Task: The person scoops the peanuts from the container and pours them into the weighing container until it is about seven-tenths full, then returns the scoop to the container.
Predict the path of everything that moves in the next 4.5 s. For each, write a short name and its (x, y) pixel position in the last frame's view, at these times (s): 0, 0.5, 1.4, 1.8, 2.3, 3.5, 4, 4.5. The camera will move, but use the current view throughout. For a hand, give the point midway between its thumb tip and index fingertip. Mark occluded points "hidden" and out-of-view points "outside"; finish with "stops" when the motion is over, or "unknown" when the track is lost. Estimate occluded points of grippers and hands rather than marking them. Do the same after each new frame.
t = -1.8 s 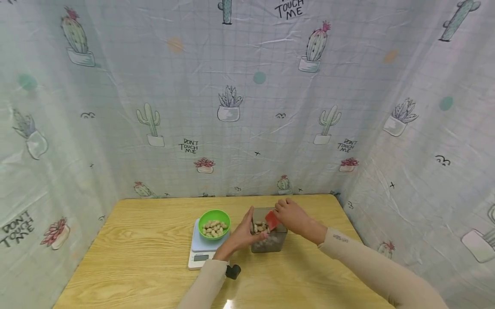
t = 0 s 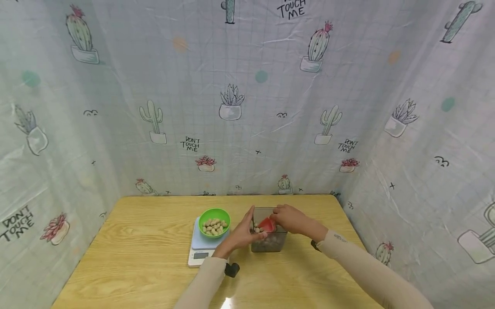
pink plastic scoop: (268, 224) (267, 226) (267, 219) (271, 218) (271, 213) (254, 203) (238, 208) (228, 214)
left hand: (259, 219) (259, 220) (258, 219) (257, 219) (256, 213) (220, 208) (211, 218) (208, 223)
right hand: (272, 223) (271, 227) (274, 220) (279, 220) (280, 214) (264, 205) (247, 209) (235, 213)

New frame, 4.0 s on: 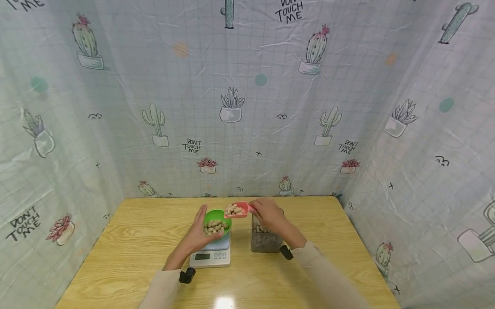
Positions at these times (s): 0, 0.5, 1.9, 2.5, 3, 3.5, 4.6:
pink plastic scoop: (238, 209) (229, 215) (234, 206) (249, 208) (268, 210) (274, 216) (273, 223)
left hand: (211, 219) (209, 224) (207, 222) (218, 211) (246, 212) (259, 218) (260, 223)
right hand: (247, 210) (235, 215) (241, 206) (258, 209) (278, 213) (285, 219) (280, 220)

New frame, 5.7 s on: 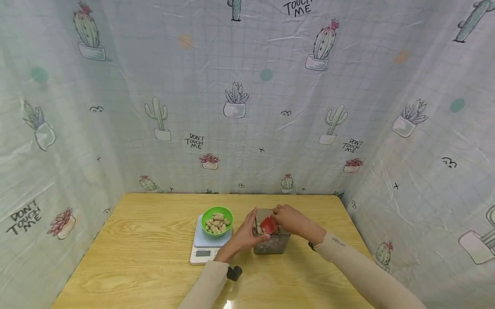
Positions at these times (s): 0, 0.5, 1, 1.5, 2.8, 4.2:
pink plastic scoop: (269, 225) (270, 225) (266, 225) (267, 225) (273, 217) (246, 204)
left hand: (262, 222) (261, 221) (259, 220) (260, 219) (259, 220) (213, 214)
right hand: (274, 222) (275, 224) (270, 223) (272, 225) (282, 220) (255, 206)

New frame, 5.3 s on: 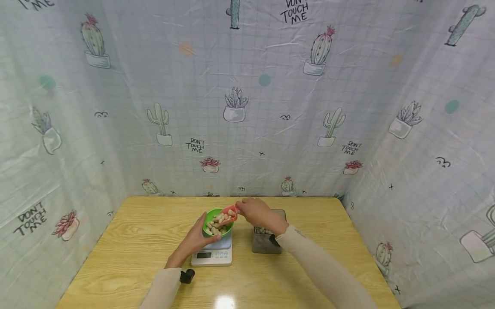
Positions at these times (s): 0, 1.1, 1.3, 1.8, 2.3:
pink plastic scoop: (228, 215) (239, 206) (248, 204) (271, 213) (269, 223)
left hand: (211, 224) (208, 223) (207, 220) (210, 216) (219, 214)
right hand: (237, 214) (248, 206) (258, 205) (281, 215) (277, 221)

